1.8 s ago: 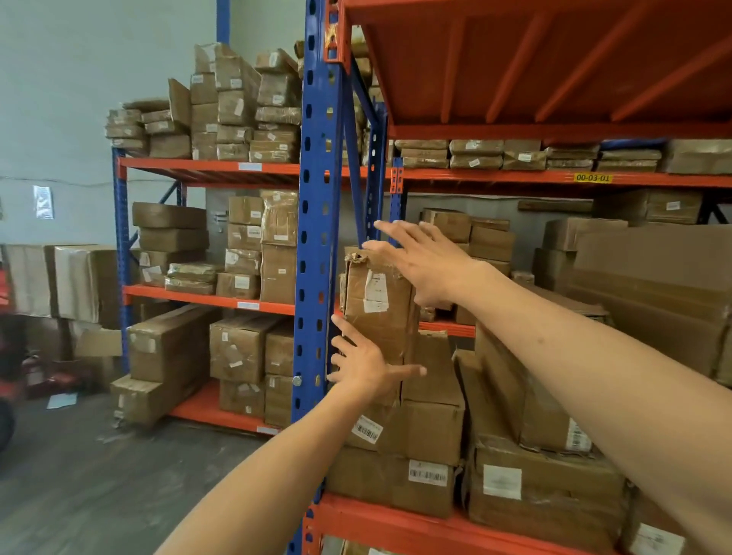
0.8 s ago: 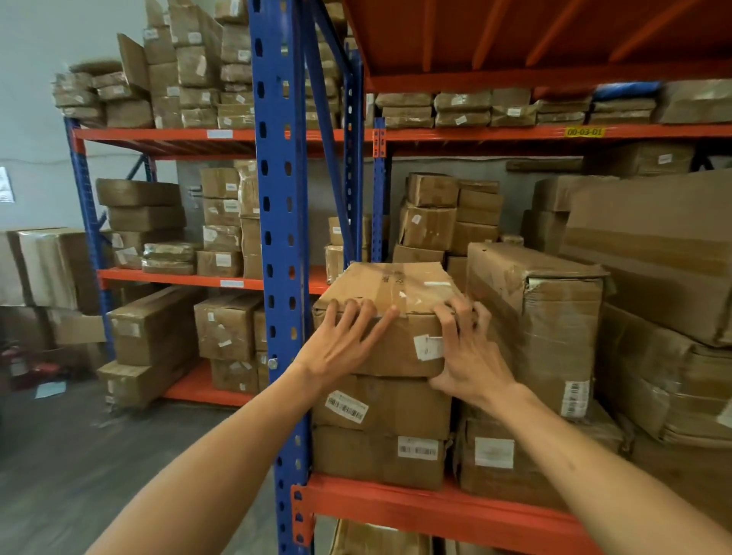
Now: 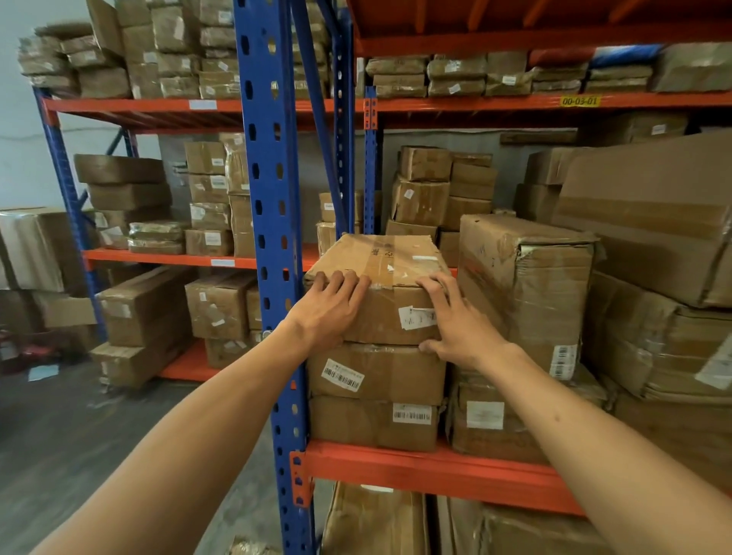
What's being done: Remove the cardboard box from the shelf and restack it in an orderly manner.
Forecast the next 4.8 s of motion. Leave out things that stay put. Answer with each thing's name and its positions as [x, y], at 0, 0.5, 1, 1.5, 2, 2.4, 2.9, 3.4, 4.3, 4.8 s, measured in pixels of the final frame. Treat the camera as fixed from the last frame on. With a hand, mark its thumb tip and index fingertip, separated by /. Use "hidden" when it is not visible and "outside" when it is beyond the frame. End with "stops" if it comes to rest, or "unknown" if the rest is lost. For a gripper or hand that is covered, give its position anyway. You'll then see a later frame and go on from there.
taped cardboard box with torn white label: [380, 292] [381, 289] [381, 308] stops
cardboard box with clear tape and barcode label: [528, 295] [528, 295] [549, 298] [564, 294] [583, 284] [616, 269] [586, 240] [450, 220] [474, 232] [665, 220]
left hand: [341, 326]/[360, 272] [396, 329]/[389, 251] [529, 344]/[490, 259] [597, 295]/[482, 269] [591, 256]/[508, 203] [561, 282]/[570, 172] [461, 246]/[527, 190] [357, 263]/[366, 192] [377, 287]/[366, 193] [692, 278]/[656, 158]
right hand: [420, 347]/[418, 277] [494, 321]/[495, 241] [560, 280]/[577, 225] [526, 243]/[530, 223] [546, 339]/[577, 299] [526, 338]/[601, 287] [525, 315]/[576, 226] [444, 275]/[437, 186] [449, 285]/[461, 188] [721, 132]/outside

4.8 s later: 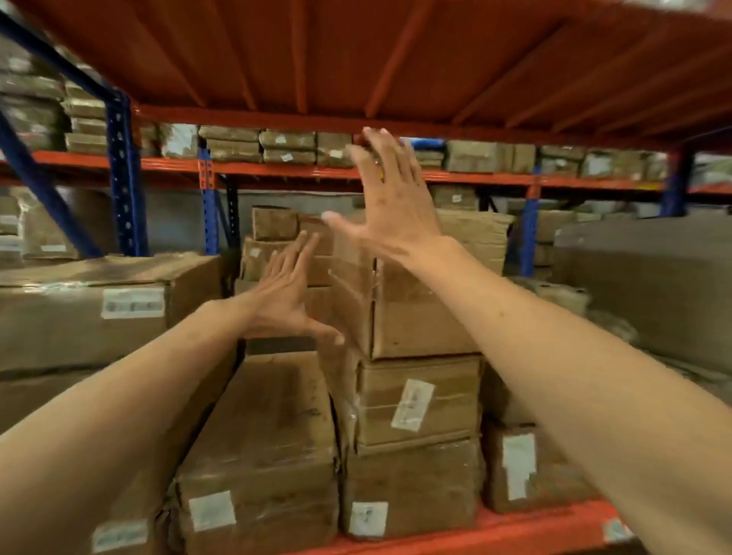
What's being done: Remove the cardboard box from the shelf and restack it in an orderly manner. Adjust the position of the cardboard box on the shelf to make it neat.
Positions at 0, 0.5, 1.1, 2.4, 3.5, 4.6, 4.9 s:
cardboard box marked 4028: [412, 292] [421, 285] [389, 258] [262, 332] [262, 369] [242, 355] [242, 355]
cardboard box with diagonal shipping label: [412, 398] [412, 398] [412, 398] [412, 398] [412, 398] [414, 383] [423, 372]
left hand: [344, 337]/[317, 230] [416, 256]/[353, 198] [369, 195]/[351, 209] [167, 397]/[185, 388] [211, 380]/[238, 302] [407, 366]/[344, 350] [419, 332]/[355, 322]
right hand: [324, 212]/[353, 147] [472, 247]/[528, 248] [458, 250]/[482, 261] [328, 265]/[327, 285] [308, 302]/[317, 291] [460, 341]/[454, 362] [470, 338]/[453, 360]

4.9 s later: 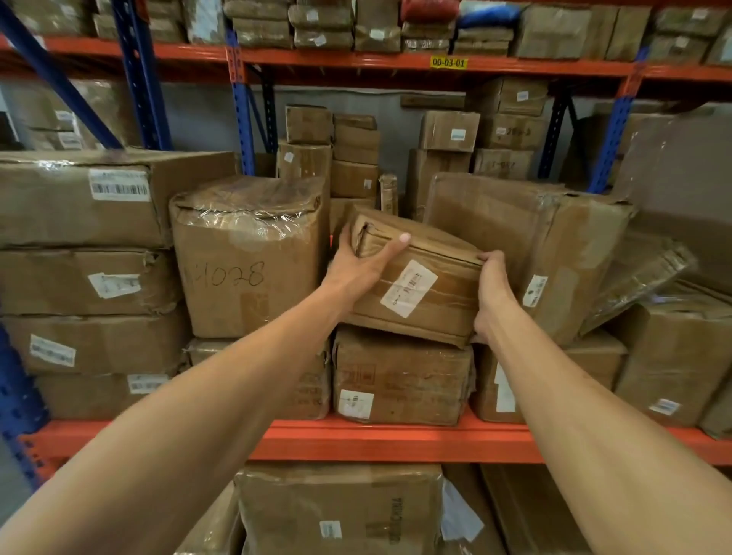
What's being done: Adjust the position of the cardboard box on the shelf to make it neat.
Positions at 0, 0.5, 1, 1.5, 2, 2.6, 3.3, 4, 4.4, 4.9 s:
cardboard box with diagonal shipping label: [414, 280] [382, 259] [379, 265] [383, 269] [392, 269] stops
long cardboard box with small barcode sticker: [538, 249] [538, 249] [538, 249] [538, 249] [538, 249] [539, 265] [509, 261] [501, 262] [491, 262] [496, 256]
left hand: [411, 236]/[354, 225] [461, 215]/[424, 179] [436, 237]/[404, 191] [445, 249]/[415, 202] [460, 242]/[422, 204] [527, 234]/[620, 189] [493, 253]/[505, 187] [492, 259]/[574, 174] [486, 258]/[515, 178] [497, 242]/[609, 203]
right hand: [478, 251]/[459, 275] [424, 312]/[379, 323] [419, 312]/[377, 339] [459, 323]/[445, 347] [561, 311]/[555, 315] [502, 329]/[592, 294] [559, 253]/[579, 190] [509, 318]/[569, 258] [523, 265]/[573, 191] [492, 332]/[595, 263]

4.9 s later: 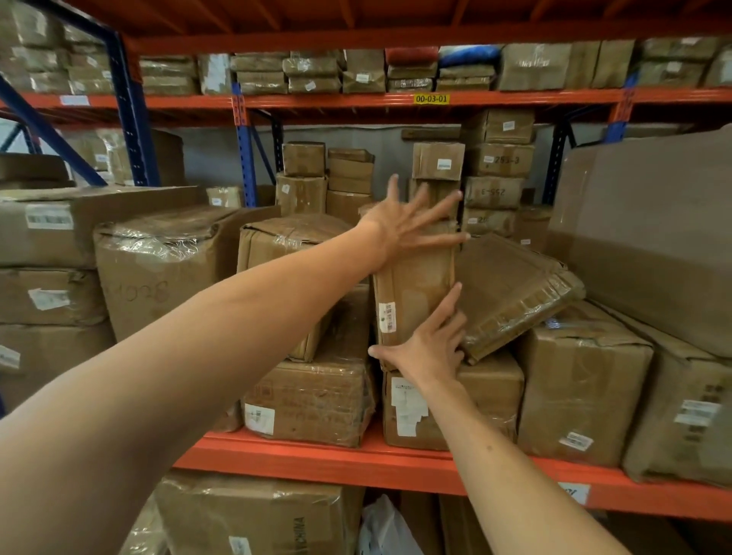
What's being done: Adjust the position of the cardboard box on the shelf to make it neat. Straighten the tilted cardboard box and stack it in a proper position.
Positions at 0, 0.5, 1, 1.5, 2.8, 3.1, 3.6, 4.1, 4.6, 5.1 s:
long cardboard box with small barcode sticker: [414, 280] [386, 249] [293, 179] [172, 194] [190, 192] [181, 183] stops
thin flat cardboard box: [515, 292] [515, 292] [515, 292] [515, 292] [515, 292] [515, 292] [515, 292] [493, 282] [440, 284] [411, 293]
left hand: [370, 265]/[465, 229] [340, 236]/[398, 195] [236, 203]/[231, 110] [102, 239]/[81, 149] [119, 233]/[94, 131] [218, 236]/[202, 128] [443, 337]/[430, 243] [504, 341]/[466, 312] [460, 305]/[447, 302] [387, 273]/[366, 290]
right hand: [367, 351]/[464, 286] [359, 324]/[423, 241] [302, 234]/[279, 124] [185, 235]/[110, 145] [196, 225]/[167, 136] [256, 204]/[256, 128] [548, 269]/[601, 250] [537, 253]/[545, 274] [458, 366]/[469, 322] [440, 334]/[451, 300]

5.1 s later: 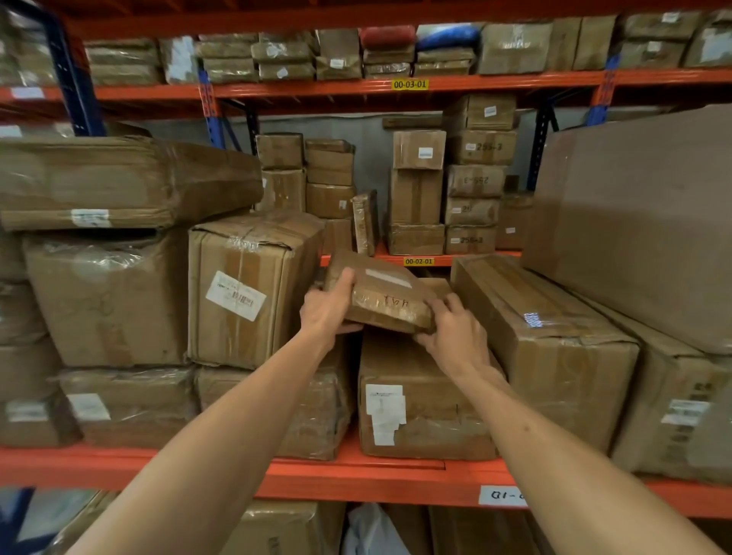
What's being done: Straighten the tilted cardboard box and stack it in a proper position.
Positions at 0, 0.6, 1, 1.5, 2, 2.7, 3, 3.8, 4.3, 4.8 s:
thin flat cardboard box: [383, 294] [352, 322] [353, 318] [338, 241] [382, 309] [358, 324] [356, 323] [359, 322] [354, 358] [354, 358]
large cardboard box marked 3503: [635, 223] [635, 223] [635, 223] [635, 223] [635, 223] [635, 223] [635, 223] [635, 223] [635, 223] [715, 232]
left hand: [356, 273]/[336, 291] [307, 334]/[313, 321] [331, 387]/[323, 333] [358, 216]/[335, 233] [390, 297]/[375, 316] [324, 374]/[325, 332] [322, 368]/[312, 349] [308, 355]/[304, 348] [481, 302]/[481, 265] outside
right hand: [416, 336]/[428, 299] [368, 381]/[375, 333] [368, 374]/[374, 326] [350, 359]/[412, 298] [412, 363]/[427, 305] [396, 368]/[392, 338] [392, 363]/[389, 333] [409, 358]/[407, 308] [612, 267]/[628, 221] outside

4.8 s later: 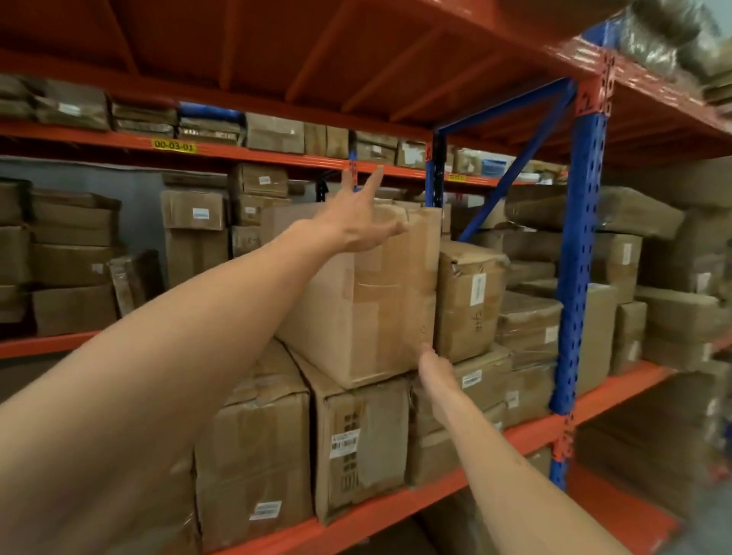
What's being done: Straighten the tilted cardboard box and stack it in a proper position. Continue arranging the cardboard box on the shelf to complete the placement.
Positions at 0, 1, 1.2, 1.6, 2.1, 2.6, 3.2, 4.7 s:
large cardboard box marked 3503: [360, 288] [220, 328] [156, 346] [0, 377] outside outside outside outside
narrow taped cardboard box with small stickers: [254, 452] [254, 452] [254, 452] [254, 452] [254, 452] [254, 452] [254, 452] [251, 432]
left hand: [406, 225]/[379, 168] [147, 270]/[164, 298] [81, 301]/[93, 319] outside outside outside outside [240, 417]/[234, 379]
right hand: [427, 345]/[427, 359] [344, 270]/[312, 278] [285, 275]/[271, 285] [138, 290]/[171, 283] [67, 303]/[127, 286] [52, 305]/[110, 295] [53, 316]/[126, 298] [297, 401]/[286, 373]

